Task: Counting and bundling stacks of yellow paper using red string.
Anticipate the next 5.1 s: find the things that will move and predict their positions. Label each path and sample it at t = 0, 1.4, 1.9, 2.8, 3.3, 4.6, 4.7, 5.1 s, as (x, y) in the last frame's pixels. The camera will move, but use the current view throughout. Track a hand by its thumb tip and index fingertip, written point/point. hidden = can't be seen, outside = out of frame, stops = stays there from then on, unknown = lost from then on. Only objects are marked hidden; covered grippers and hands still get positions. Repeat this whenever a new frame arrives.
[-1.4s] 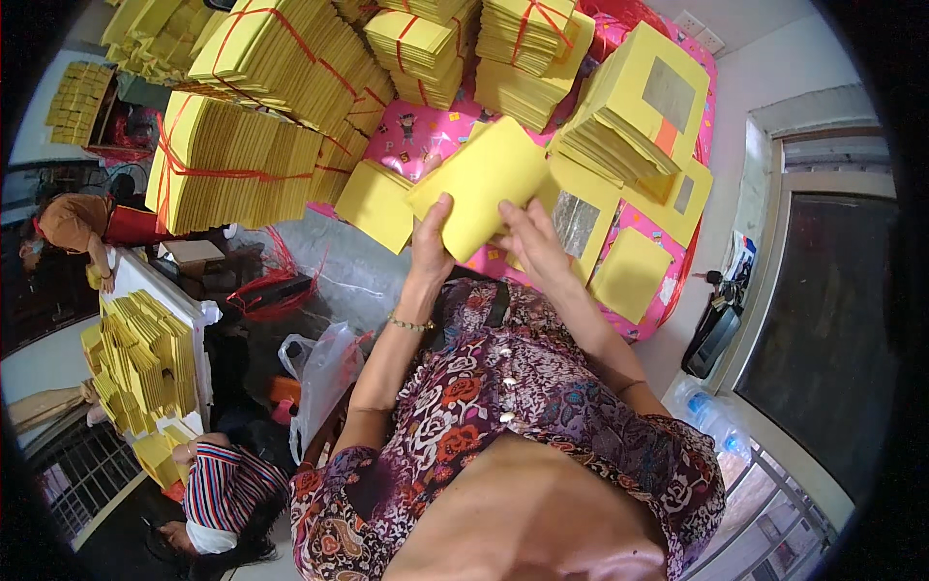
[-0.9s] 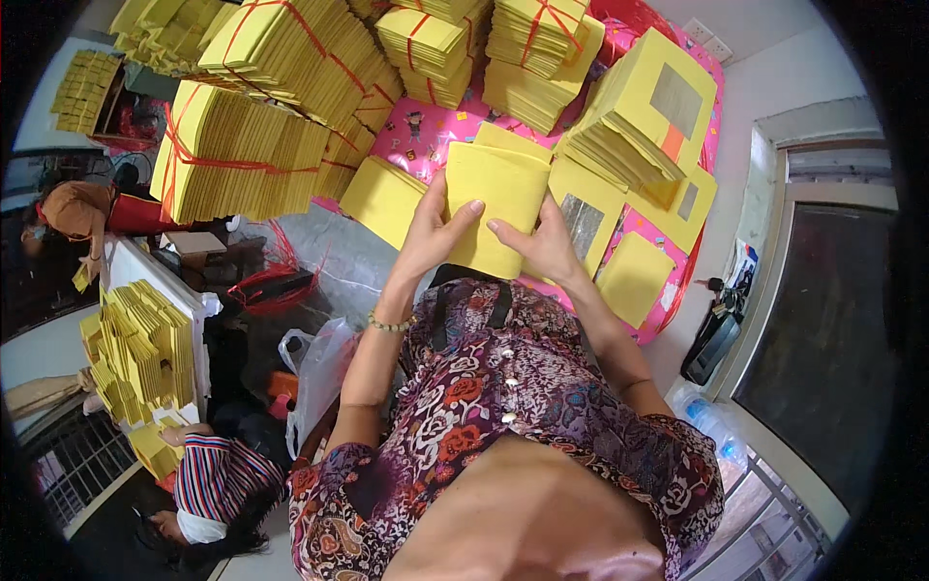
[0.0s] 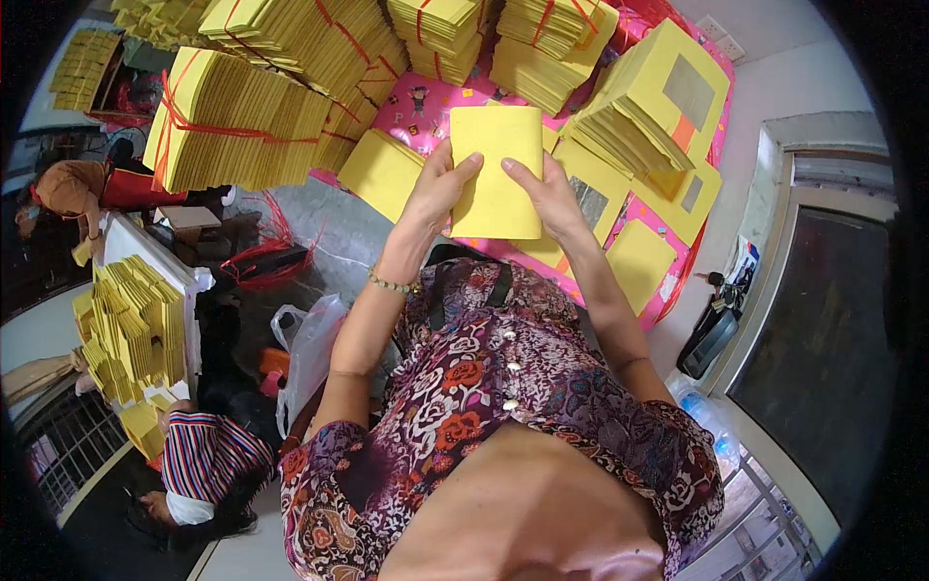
folded yellow paper packet: (496, 171) (501, 180) (476, 202) (405, 224) (384, 206) (397, 174) (395, 175) (386, 176)
left hand: (480, 152)/(482, 135) (483, 181)/(466, 141) (458, 193)/(451, 166) (383, 219)/(375, 203) (368, 212)/(360, 202) (394, 181)/(396, 140) (391, 183)/(392, 141) (381, 188)/(375, 146)
right hand: (505, 161)/(504, 146) (515, 185)/(520, 150) (514, 148)/(506, 150) (434, 227)/(449, 241) (424, 213)/(432, 217) (477, 220)/(489, 194) (478, 221)/(485, 195) (483, 208)/(487, 207)

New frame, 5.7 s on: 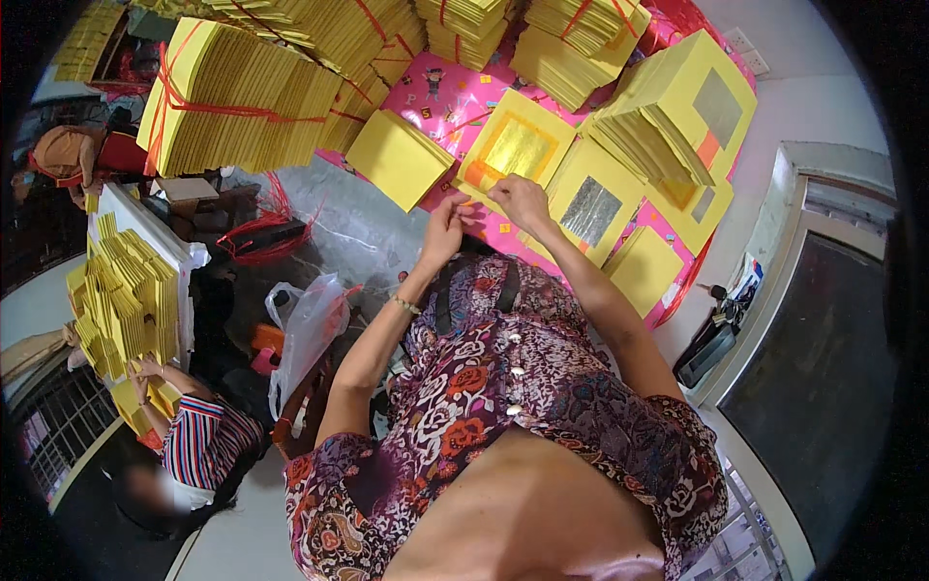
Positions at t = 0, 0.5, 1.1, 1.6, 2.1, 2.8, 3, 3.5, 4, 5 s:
left hand: (457, 216)/(467, 199) (471, 210)/(478, 192) (475, 197)/(477, 193) (474, 196)/(477, 192) (477, 198)/(475, 196) (470, 182)/(473, 179) (467, 182)/(473, 178) (466, 184)/(473, 181) (465, 185)/(472, 182) (489, 171)/(469, 169)

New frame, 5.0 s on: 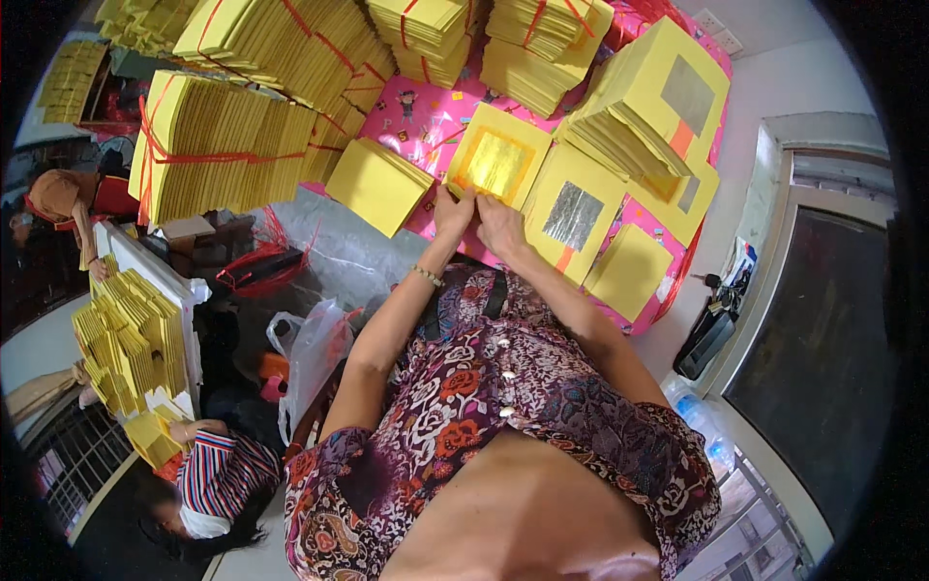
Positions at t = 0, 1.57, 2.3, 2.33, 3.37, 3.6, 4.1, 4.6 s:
folded yellow paper packet: (498, 160) (491, 224) (465, 167) (467, 166) (460, 192) (455, 200) (425, 232) (391, 258)
left hand: (472, 186)/(453, 185) (452, 185)/(498, 159) (450, 187)/(446, 156) (451, 186)/(447, 155) (452, 201)/(429, 152) (449, 207)/(428, 162) (415, 234)/(398, 198) (381, 261)/(367, 237)
right hand: (486, 219)/(483, 207) (510, 212)/(500, 188) (496, 179)/(534, 133) (489, 184)/(518, 140) (476, 188)/(473, 158) (480, 175)/(473, 152) (449, 195)/(443, 198) (419, 256)/(420, 256)

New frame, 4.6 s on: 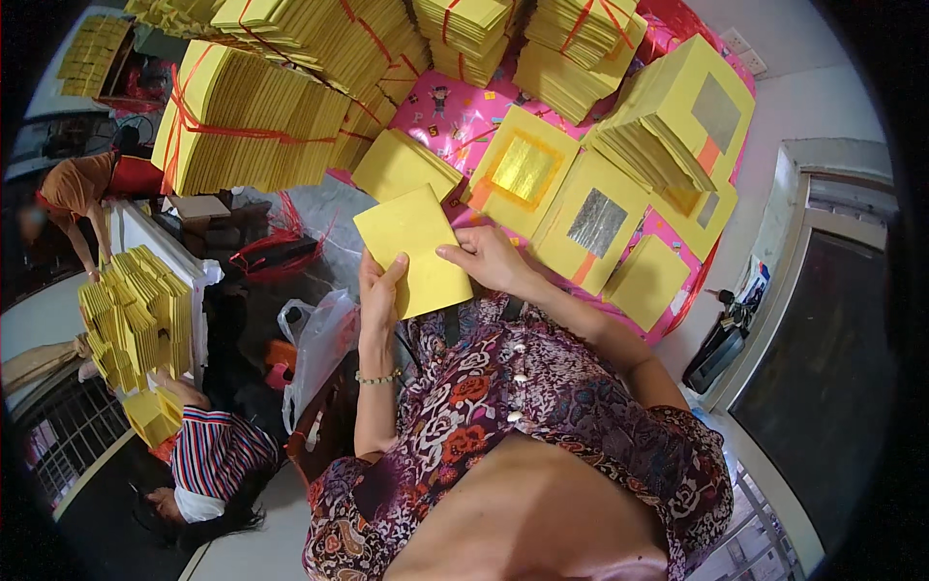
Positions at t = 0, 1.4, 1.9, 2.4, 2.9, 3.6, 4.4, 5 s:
folded yellow paper packet: (414, 251) (387, 176) (395, 168) (398, 167) (395, 180) stops
left hand: (403, 253)/(390, 229) (396, 189)/(379, 181) (402, 188)/(389, 157) (410, 189)/(417, 150) (399, 190)/(395, 152) (441, 219)/(439, 202) (476, 210)/(478, 202) (467, 154)/(500, 158)
right hand: (442, 251)/(442, 252) (412, 160)/(424, 153) (435, 163)/(448, 160) (493, 224)/(502, 208) (493, 219)/(502, 209) (498, 212)/(504, 208) (492, 222)/(500, 201) (527, 214)/(531, 203)

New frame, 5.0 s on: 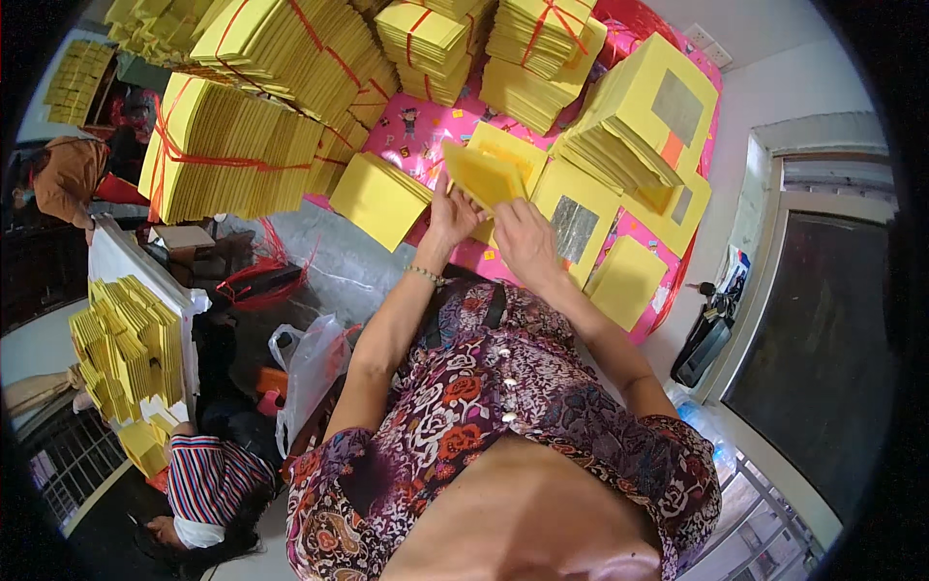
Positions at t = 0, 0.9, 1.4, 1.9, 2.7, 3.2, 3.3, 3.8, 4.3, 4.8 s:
folded yellow paper packet: (483, 176) (491, 225) (483, 177) (495, 193) (482, 203) (474, 197) (474, 197) (476, 201) (460, 234) (416, 261)
left hand: (441, 171)/(473, 173) (452, 188)/(481, 190) (456, 185)/(449, 159) (458, 206)/(457, 178) (471, 196)/(457, 159) (462, 171)/(464, 158) (460, 168)/(463, 157) (463, 183)/(455, 158) (441, 222)/(432, 193) (390, 259)/(381, 236)
right hand: (501, 225)/(504, 214) (511, 206)/(499, 181) (514, 192)/(553, 157) (494, 209)/(495, 186) (491, 205)/(493, 177) (488, 178)/(481, 170) (488, 178)/(481, 170) (488, 187)/(489, 170) (486, 185)/(480, 187) (430, 248)/(437, 258)

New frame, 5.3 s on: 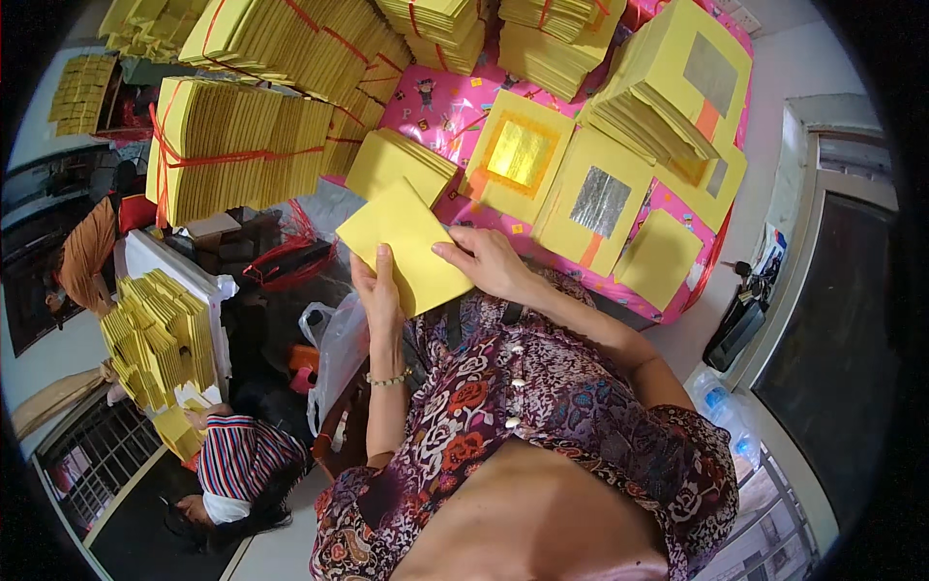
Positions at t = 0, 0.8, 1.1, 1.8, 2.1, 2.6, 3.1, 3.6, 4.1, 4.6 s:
folded yellow paper packet: (406, 247) (395, 221) (400, 186) (422, 187) (422, 187) (412, 211) (445, 227) (532, 253) (591, 282) (615, 257)
stack of folded yellow paper: (402, 163) (402, 163) (402, 163) (402, 163) (394, 162) (375, 165) (417, 124) (716, 214) (823, 345) (777, 329)
left hand: (383, 244)/(374, 228) (374, 219)/(365, 206) (381, 186)/(375, 180) (403, 196)/(384, 203) (401, 189)/(398, 190) (385, 208)/(399, 193) (423, 212)/(434, 178) (518, 208)/(522, 157) (574, 260)/(560, 183) (598, 216)/(583, 192)
right hand: (439, 249)/(463, 256) (406, 184)/(415, 177) (402, 155)/(410, 145) (419, 163)/(447, 151) (414, 169)/(445, 153) (409, 209)/(435, 166) (459, 226)/(500, 153) (562, 280)/(622, 194) (643, 306)/(668, 226) (640, 262)/(657, 210)

